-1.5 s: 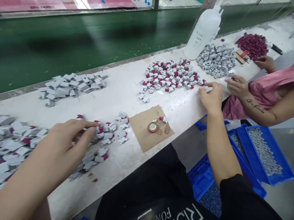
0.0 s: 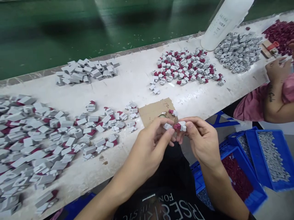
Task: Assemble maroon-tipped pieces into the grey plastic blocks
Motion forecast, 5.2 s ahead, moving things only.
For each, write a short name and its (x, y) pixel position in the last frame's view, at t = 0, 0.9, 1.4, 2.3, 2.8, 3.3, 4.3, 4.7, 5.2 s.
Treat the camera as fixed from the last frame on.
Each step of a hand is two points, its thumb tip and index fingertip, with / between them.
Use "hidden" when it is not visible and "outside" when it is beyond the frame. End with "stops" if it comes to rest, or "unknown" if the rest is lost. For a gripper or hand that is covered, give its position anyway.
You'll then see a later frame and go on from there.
maroon-tipped grey piece: (180, 126) (165, 123) (163, 122) (165, 127) hidden hidden hidden hidden hidden
grey plastic block: (168, 127) (151, 128) (153, 125) (163, 126) hidden hidden hidden hidden hidden
pile of maroon-tipped pieces: (185, 67) (185, 67) (185, 67) (185, 67) (185, 67) (185, 67) (176, 74) (177, 77) (175, 78)
left hand: (175, 128)/(177, 127) (156, 132)/(155, 125) (156, 129)/(157, 125) (168, 129)/(169, 126) unknown
right hand: (185, 122)/(181, 121) (171, 122)/(167, 121) (171, 121)/(168, 120) (171, 125)/(168, 125) (185, 97)/(182, 95) (213, 66)/(212, 66) (201, 73)/(199, 71) (198, 88)/(199, 83) (199, 87)/(200, 82)

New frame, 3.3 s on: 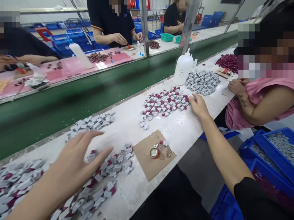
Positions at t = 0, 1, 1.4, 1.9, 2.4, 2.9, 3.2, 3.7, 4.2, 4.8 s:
maroon-tipped grey piece: hidden hidden hidden hidden hidden (184, 109) (188, 129) (184, 136) (164, 155) (159, 155)
grey plastic block: hidden hidden hidden hidden hidden hidden hidden (114, 120) (141, 183) (145, 177)
pile of maroon-tipped pieces: (164, 103) (163, 106) (164, 109) (163, 110) (167, 112) (165, 110) stops
left hand: (115, 135)/(110, 127) (183, 102)/(182, 98) (181, 102)/(180, 106) (191, 103)/(193, 97) (185, 108)/(185, 109) (184, 109)/(182, 112) (134, 124)/(135, 120) (123, 123)/(117, 124) (152, 179)/(139, 187) (151, 179)/(149, 175)
right hand: (188, 96)/(189, 94) (180, 103)/(179, 101) (181, 116)/(181, 111) (181, 115)/(182, 110) (189, 119)/(187, 113) (180, 112)/(181, 107) (186, 129)/(188, 126) (186, 136)/(183, 134) (168, 153)/(166, 153) (162, 155)/(160, 156)

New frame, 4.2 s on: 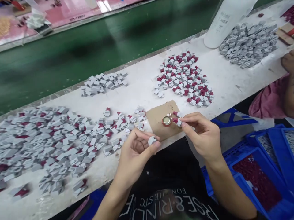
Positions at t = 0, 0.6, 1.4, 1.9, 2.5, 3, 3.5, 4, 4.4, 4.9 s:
maroon-tipped grey piece: (177, 122) (171, 122) (176, 125) (174, 128) hidden hidden hidden hidden hidden hidden
grey plastic block: (152, 141) (155, 137) (165, 124) (167, 128) (115, 133) (78, 137) hidden hidden hidden hidden
maroon-tipped grey piece: hidden hidden hidden hidden hidden (195, 114) (191, 117) (191, 118) (176, 123) (170, 122)
grey plastic block: hidden hidden hidden hidden hidden hidden hidden (131, 84) (155, 131) (158, 130)
left hand: (162, 140)/(150, 143) (161, 139)/(158, 136) (172, 127)/(167, 123) (175, 133)/(170, 127) unknown
right hand: (182, 121)/(179, 121) (174, 123)/(172, 122) (178, 124)/(180, 123) (176, 128)/(176, 126) (198, 105)/(199, 102) (197, 117)/(194, 113) (191, 121)/(190, 118) (194, 120)/(190, 120) (181, 125)/(177, 124) (175, 123)/(169, 122)

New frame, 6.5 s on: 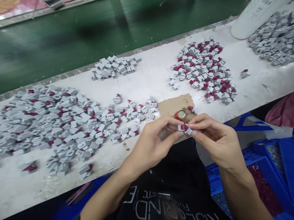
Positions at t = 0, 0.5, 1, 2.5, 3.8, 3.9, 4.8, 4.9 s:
grey plastic block: (181, 128) (73, 128) hidden hidden hidden hidden hidden hidden
pile of assembled grey and maroon blocks: (55, 125) (55, 125) (61, 134) (32, 141) (19, 146) (16, 147) outside outside
left hand: (185, 133)/(185, 129) (76, 129)/(80, 124) (24, 169)/(19, 166) (88, 164)/(79, 150) (101, 152)/(83, 144) (94, 151)/(81, 142) (63, 163)/(53, 154) (70, 161)/(54, 153)
right hand: (188, 131)/(188, 130) (137, 119)/(137, 102) (120, 119)/(124, 106) (99, 175)/(85, 157) (94, 121)/(102, 102) (86, 124)/(94, 108) (52, 146)/(57, 128) (48, 146)/(52, 130)

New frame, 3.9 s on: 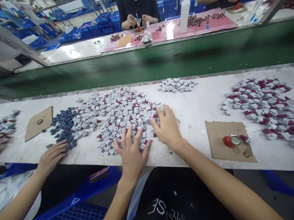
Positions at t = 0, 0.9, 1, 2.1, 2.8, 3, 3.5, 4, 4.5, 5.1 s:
maroon-tipped grey piece: hidden hidden hidden hidden hidden (258, 131) (259, 143) (260, 140) (254, 146) (236, 144)
grey plastic block: hidden hidden hidden hidden hidden hidden hidden (196, 116) (198, 128) (216, 135)
pile of assembled grey and maroon blocks: (122, 117) (116, 114) (115, 113) (122, 112) (186, 109) stops
left hand: (148, 139)/(143, 129) (129, 138)/(125, 130) (133, 139)/(127, 129) (146, 130)/(140, 119) (206, 118)/(205, 108) (203, 109)/(203, 100) (182, 91)/(184, 86) (202, 115)/(201, 112) (205, 129)/(207, 126) (227, 138)/(226, 132)
right hand: (152, 117)/(156, 107) (129, 124)/(132, 114) (129, 123)/(131, 114) (136, 111)/(139, 100) outside (275, 133)/(271, 128) (273, 146)/(271, 141) (279, 145)/(270, 138) (271, 147)/(270, 142) (252, 144)/(248, 139)

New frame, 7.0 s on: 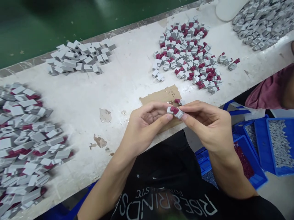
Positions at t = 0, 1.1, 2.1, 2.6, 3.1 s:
maroon-tipped grey piece: (177, 112) (130, 112) stops
grey plastic block: (170, 110) (126, 115) stops
maroon-tipped grey piece: hidden (201, 100) (196, 103) (195, 112) (194, 115)
grey plastic block: hidden hidden (112, 93) (112, 100) (112, 102)
left hand: (178, 116)/(176, 109) (96, 80)/(94, 68) (111, 96)/(113, 95) (114, 104)/(112, 99) (117, 107)/(112, 99)
right hand: (178, 114)/(180, 110) (207, 106)/(202, 105) (200, 104)/(197, 101) (199, 112)/(198, 114) (198, 118)/(196, 119)

